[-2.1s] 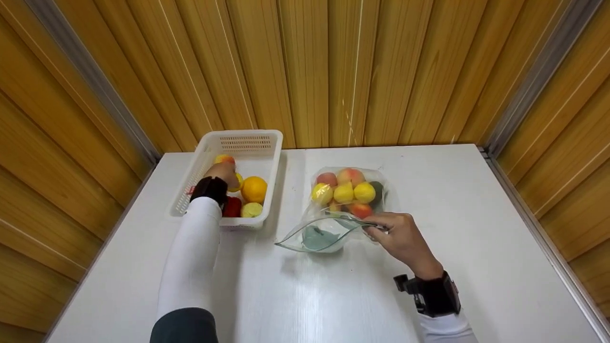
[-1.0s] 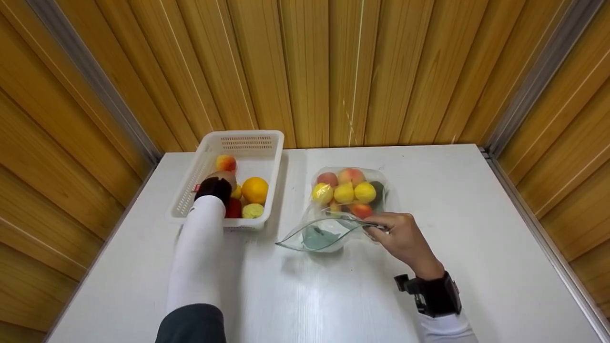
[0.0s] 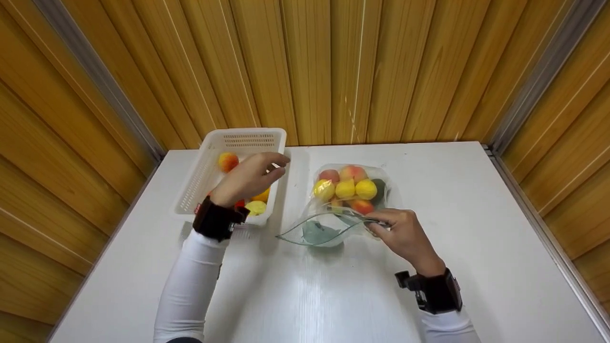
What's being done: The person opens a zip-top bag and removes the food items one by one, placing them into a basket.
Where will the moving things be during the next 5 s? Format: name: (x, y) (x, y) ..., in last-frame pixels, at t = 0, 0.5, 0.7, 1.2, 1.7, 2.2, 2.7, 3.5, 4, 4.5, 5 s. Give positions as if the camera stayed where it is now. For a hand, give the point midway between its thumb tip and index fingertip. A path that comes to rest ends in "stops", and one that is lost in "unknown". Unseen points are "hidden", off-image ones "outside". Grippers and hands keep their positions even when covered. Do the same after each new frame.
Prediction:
yellow pear: (324, 190) (324, 190) (324, 190) (324, 190) (324, 190) hidden hidden (333, 208) (334, 221) (336, 226) (329, 229)

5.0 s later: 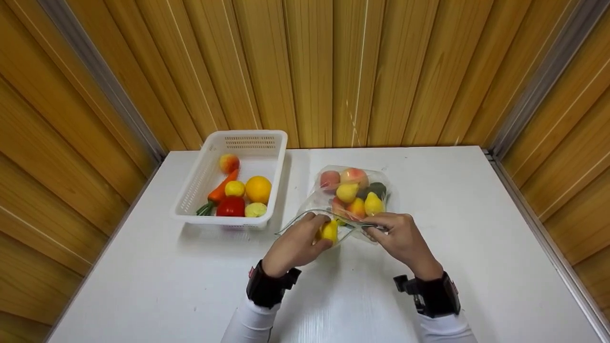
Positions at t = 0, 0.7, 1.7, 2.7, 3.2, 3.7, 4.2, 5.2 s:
yellow pear: (329, 232) (306, 222) (249, 168) (224, 178) (222, 176) (267, 165) stops
left hand: (337, 236) (316, 227) (254, 167) (225, 178) (219, 185) (227, 185) (270, 172) (341, 233)

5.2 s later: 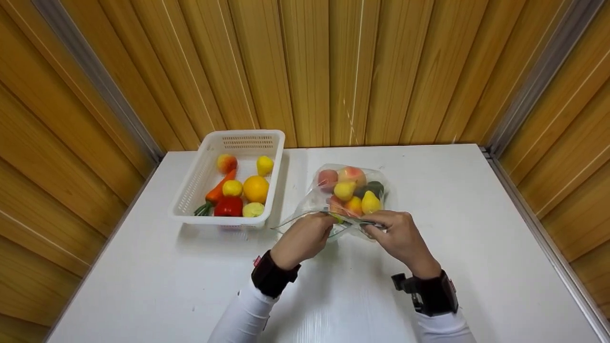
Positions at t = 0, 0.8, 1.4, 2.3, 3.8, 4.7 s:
red and yellow-green mango: (336, 208) hidden hidden (332, 220) (269, 178) (262, 169)
left hand: (339, 232) (351, 216) (351, 216) (343, 218) (277, 181) (269, 168)

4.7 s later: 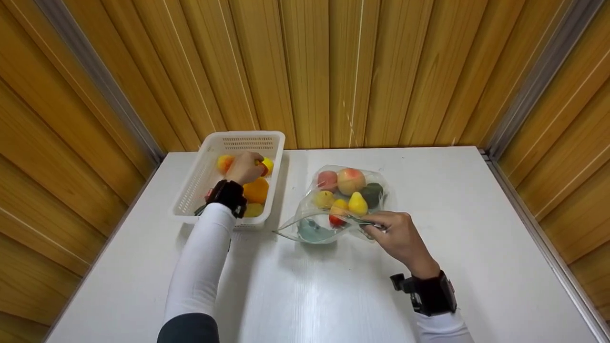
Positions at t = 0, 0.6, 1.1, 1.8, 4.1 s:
left hand: (268, 168) (266, 174) (281, 170) (338, 225) (350, 222)

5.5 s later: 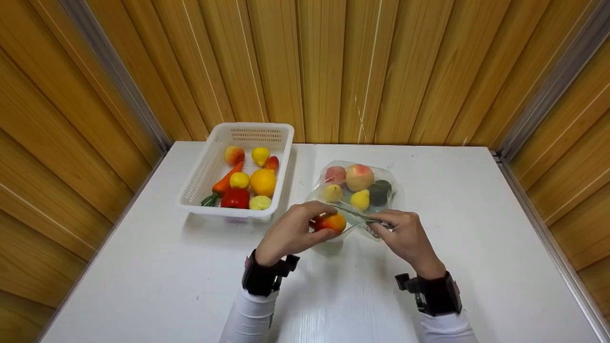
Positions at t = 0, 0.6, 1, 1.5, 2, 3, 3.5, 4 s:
orange and red mango: (331, 224) (298, 185) (274, 151) (270, 143) (259, 162) (251, 167) stops
left hand: (341, 227) (307, 187) (286, 152) (281, 144) (266, 164) (262, 155) (303, 170) (341, 225)

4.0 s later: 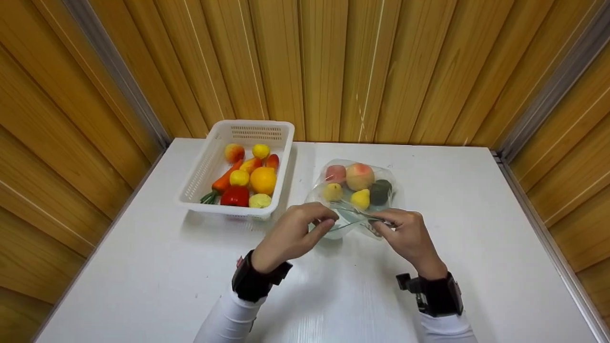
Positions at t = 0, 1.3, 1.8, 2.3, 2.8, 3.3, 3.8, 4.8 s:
yellow lemon: (332, 191) hidden hidden hidden (337, 209) (339, 223) (335, 224) (298, 183)
left hand: (341, 224) (347, 187) unknown

